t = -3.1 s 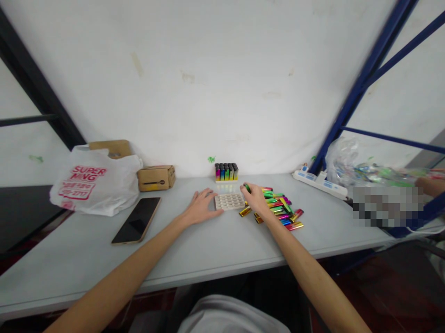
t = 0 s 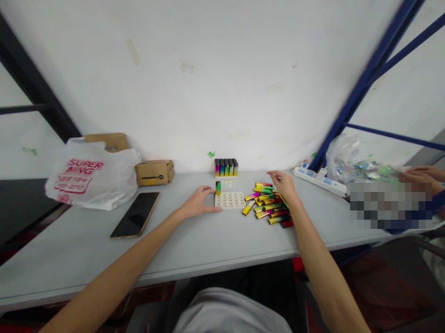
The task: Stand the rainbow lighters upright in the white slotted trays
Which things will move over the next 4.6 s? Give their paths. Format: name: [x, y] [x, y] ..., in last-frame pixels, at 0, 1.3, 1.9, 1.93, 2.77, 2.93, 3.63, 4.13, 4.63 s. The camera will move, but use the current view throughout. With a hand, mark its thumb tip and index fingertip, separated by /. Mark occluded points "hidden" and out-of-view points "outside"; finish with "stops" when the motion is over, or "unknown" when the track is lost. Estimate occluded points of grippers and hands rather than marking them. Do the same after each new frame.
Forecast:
red-gold rainbow lighter: hidden [260, 176] [242, 182] [241, 182] [241, 187] [240, 186] [221, 191] [219, 192] [217, 191]
right hand: [271, 175]/[267, 174] [260, 172]/[261, 167] [238, 173]/[237, 176] [239, 172]/[237, 177] [240, 176]/[241, 190] [239, 174]/[235, 189] [223, 186]/[222, 189] [218, 190]/[223, 192] [251, 181]/[250, 182]

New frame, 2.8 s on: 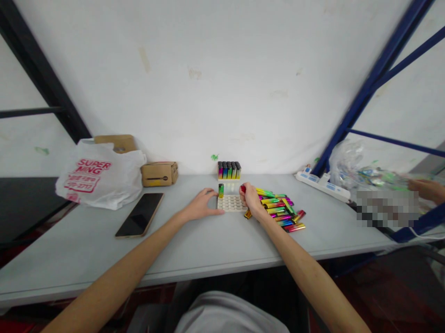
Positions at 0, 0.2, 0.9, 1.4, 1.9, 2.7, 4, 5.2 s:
red-gold rainbow lighter: [243, 190] [243, 189] [224, 194] [222, 195] stops
green-yellow rainbow lighter: hidden hidden hidden hidden [256, 187] [260, 179] [250, 188] [222, 197]
right hand: [242, 179]/[244, 193] [242, 177]/[238, 192] [226, 189]/[224, 191] [221, 193]/[225, 194] [254, 184]/[252, 185] [262, 180]/[259, 179] [244, 185]/[250, 193] [221, 198]/[224, 198]

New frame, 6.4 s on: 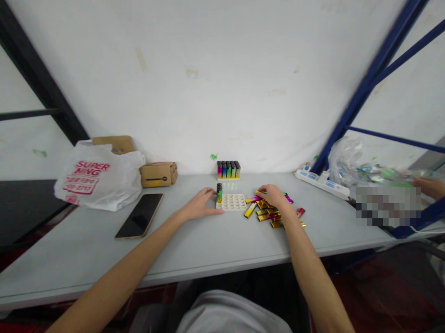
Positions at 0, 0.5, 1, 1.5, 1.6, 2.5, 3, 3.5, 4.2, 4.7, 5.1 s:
green-gold rainbow lighter: [263, 192] [246, 186] [246, 189] [245, 184] [246, 185] [248, 188] [237, 190] [223, 198] [219, 198] stops
right hand: [257, 193]/[257, 194] [241, 185]/[243, 185] [239, 186]/[242, 188] [240, 183]/[241, 190] [240, 183]/[240, 189] [242, 188]/[247, 197] [233, 190]/[235, 195] [223, 197]/[227, 202] [248, 189]/[247, 189] [250, 201]/[251, 199] [250, 193]/[251, 194]

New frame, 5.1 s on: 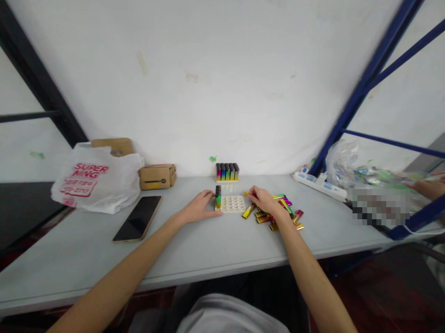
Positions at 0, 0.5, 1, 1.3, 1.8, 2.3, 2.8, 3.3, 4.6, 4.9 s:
white slotted tray: [230, 204] [230, 204] [230, 204] [230, 204] [230, 204] [230, 204] [230, 204] [230, 204] [221, 202] [222, 203]
magenta-gold rainbow lighter: [250, 194] [252, 188] [246, 186] [246, 186] [243, 195] [240, 193] [227, 203] [220, 204] [209, 200] [208, 201]
gold rainbow lighter: [248, 211] [248, 211] [248, 211] [248, 211] [248, 211] [248, 211] hidden hidden [243, 205] [244, 200]
right hand: [249, 196]/[250, 197] [245, 190]/[245, 189] [246, 183]/[240, 184] [243, 181]/[241, 186] [239, 185]/[244, 201] [240, 183]/[235, 196] [225, 196]/[230, 202] [217, 204]/[224, 206] [241, 204]/[251, 202] [243, 199]/[247, 202]

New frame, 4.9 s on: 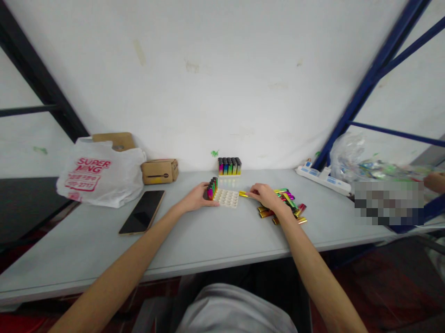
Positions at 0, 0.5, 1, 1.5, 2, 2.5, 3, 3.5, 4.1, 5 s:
gold rainbow lighter: [246, 194] [249, 182] [244, 183] [238, 184] [239, 182] [226, 189] stops
right hand: [245, 193]/[250, 196] [245, 177]/[249, 184] unknown

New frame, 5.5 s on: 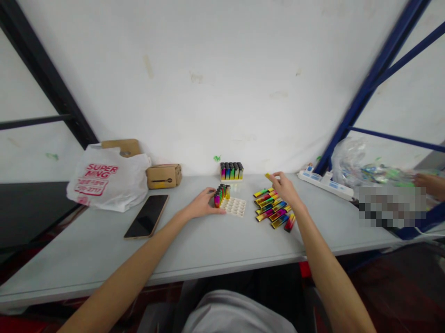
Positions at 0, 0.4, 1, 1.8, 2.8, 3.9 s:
green-yellow rainbow lighter: [271, 178] [251, 182] [248, 190] [243, 192] [229, 195] [227, 194]
right hand: [268, 175]/[270, 178] [248, 171]/[248, 184] [247, 180]/[249, 194] [238, 182]/[236, 187] [228, 192]/[231, 190] [248, 193]/[250, 194]

